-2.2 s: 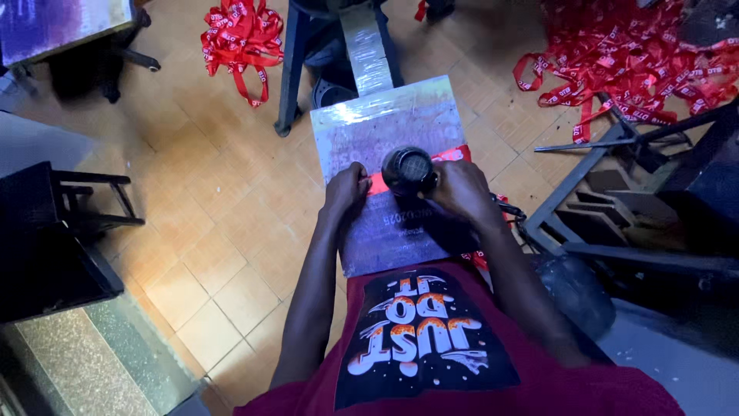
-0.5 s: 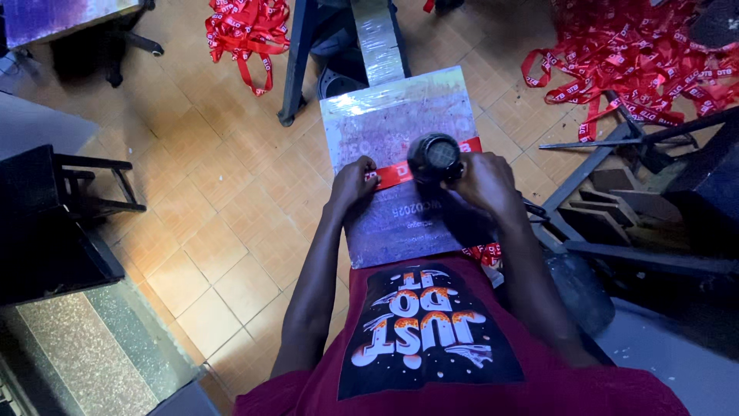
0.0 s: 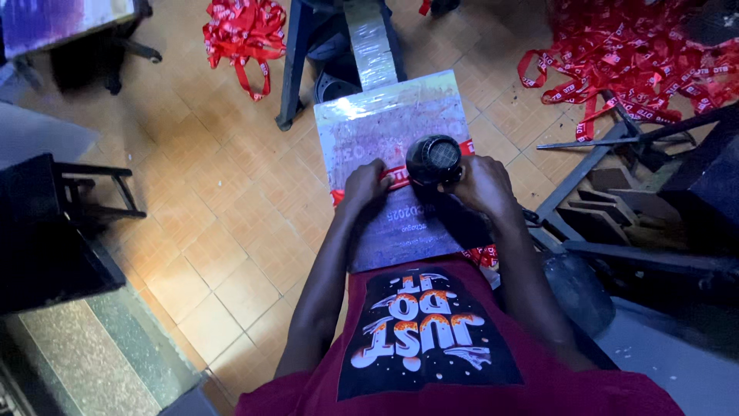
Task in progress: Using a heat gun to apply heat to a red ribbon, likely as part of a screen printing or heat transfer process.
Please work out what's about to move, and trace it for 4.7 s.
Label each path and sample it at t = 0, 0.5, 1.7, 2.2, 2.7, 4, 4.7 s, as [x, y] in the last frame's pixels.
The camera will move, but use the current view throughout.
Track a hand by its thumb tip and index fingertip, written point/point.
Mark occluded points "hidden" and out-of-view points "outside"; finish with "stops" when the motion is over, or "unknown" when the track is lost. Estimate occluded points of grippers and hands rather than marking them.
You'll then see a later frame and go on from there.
black hair dryer: [436, 163] [446, 157] [417, 164] [433, 167] [425, 163] [423, 169] [434, 171]
right hand: [440, 185]/[454, 177] [460, 171]/[462, 175] [427, 185]/[436, 176] [450, 178]/[453, 180] [434, 183]/[445, 176] [434, 184]/[441, 181] [451, 188]/[453, 186]

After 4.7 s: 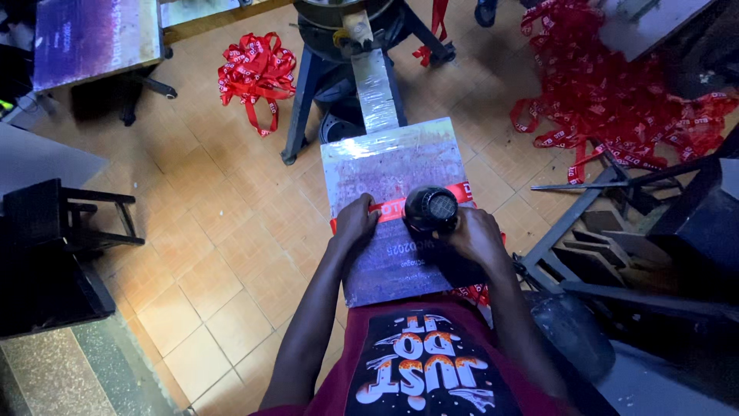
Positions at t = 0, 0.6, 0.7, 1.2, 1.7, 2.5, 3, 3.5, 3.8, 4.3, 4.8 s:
black hair dryer: [432, 211] [425, 204] [426, 203] [436, 200] [432, 193] [436, 197] [438, 205] [443, 197] [445, 197] [425, 188] [403, 209]
red ribbon with white DTB print: [393, 209] [389, 210] [388, 211] [395, 210] [394, 209] [394, 209] [391, 213] [398, 207] [395, 204] [387, 204] [432, 195]
left hand: [380, 211]/[372, 205] [372, 214]/[366, 209] [369, 214]/[364, 209] [378, 210]/[375, 202] [377, 210]/[372, 202] [369, 212]/[369, 208] [368, 216]/[367, 211] [380, 215]/[377, 205] [360, 215]/[361, 205] [369, 214]/[368, 201] [373, 214]/[369, 202]
right hand: [447, 229]/[449, 226] [437, 223]/[444, 218] [436, 220]/[445, 215] [440, 216]/[455, 211] [436, 214]/[452, 208] [439, 219]/[453, 214] [449, 230]/[452, 222] [450, 224]/[459, 219] [446, 222]/[459, 214] [429, 214]/[441, 206] [409, 227]/[421, 221]

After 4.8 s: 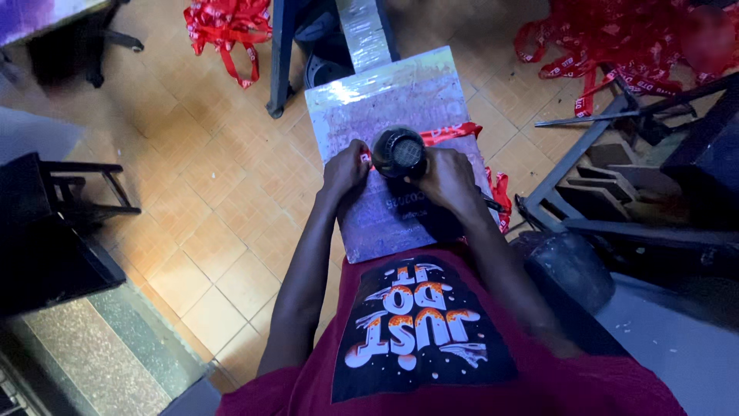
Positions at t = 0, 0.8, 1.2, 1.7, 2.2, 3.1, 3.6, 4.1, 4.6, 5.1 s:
black hair dryer: [402, 155] [441, 133] [438, 144] [422, 178] [420, 178] stops
red ribbon with white DTB print: [432, 138] [396, 151] [388, 154] [398, 149] [401, 148] [382, 156] [386, 154] [393, 152] [396, 148] [387, 146]
left hand: [369, 163]/[364, 150] [366, 161]/[363, 158] [363, 162]/[361, 159] [363, 159]/[362, 157] [373, 155]/[376, 154] [375, 154]/[377, 151] [378, 152]/[377, 149] [379, 147]/[378, 145] [363, 143]/[366, 139] [353, 147]/[353, 147]
right hand: [410, 174]/[421, 166] [445, 159]/[456, 151] [430, 178]/[450, 148] [414, 205]/[416, 194] [425, 206]/[443, 212] [387, 149]/[390, 152] [392, 147]/[396, 150] [411, 149]/[417, 148] [425, 153]/[431, 153] [420, 145]/[423, 144]

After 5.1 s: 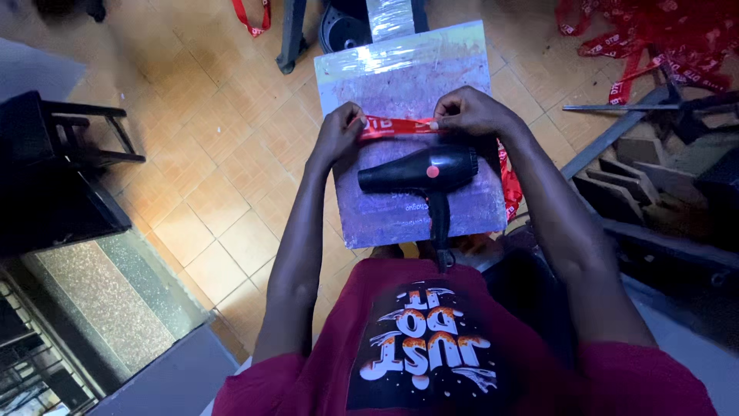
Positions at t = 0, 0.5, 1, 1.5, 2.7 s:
red ribbon with white DTB print: [400, 126] [386, 126] [394, 130] [408, 119] [416, 136]
left hand: [362, 122]/[363, 122] [346, 123]/[347, 126] [339, 129]/[338, 134] [345, 130]/[342, 135] [348, 135]/[347, 134]
right hand: [436, 128]/[439, 128] [417, 125]/[423, 117] [442, 127]/[446, 125] [463, 114]/[467, 105] [484, 135]/[485, 132]

